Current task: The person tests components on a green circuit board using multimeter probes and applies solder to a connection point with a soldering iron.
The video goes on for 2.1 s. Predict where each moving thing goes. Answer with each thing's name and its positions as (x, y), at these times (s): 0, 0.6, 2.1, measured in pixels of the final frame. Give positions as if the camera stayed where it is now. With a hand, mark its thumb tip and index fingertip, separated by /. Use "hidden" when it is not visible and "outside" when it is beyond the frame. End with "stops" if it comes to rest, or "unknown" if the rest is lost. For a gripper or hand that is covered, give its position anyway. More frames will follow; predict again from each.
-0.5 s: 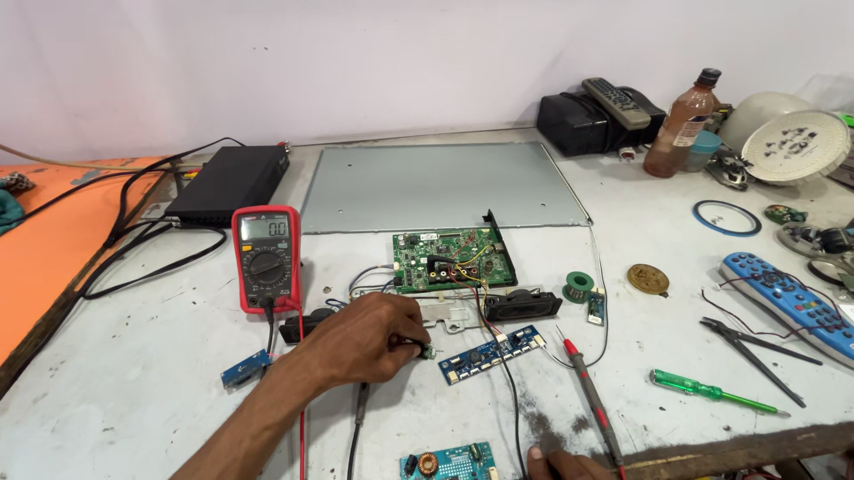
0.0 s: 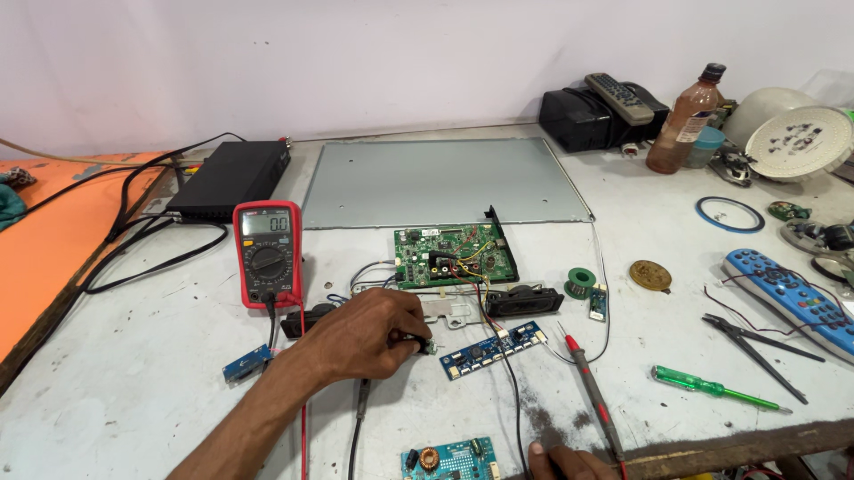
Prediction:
left hand: (404, 347)/(421, 345) (386, 344)/(424, 338) (405, 339)/(424, 338)

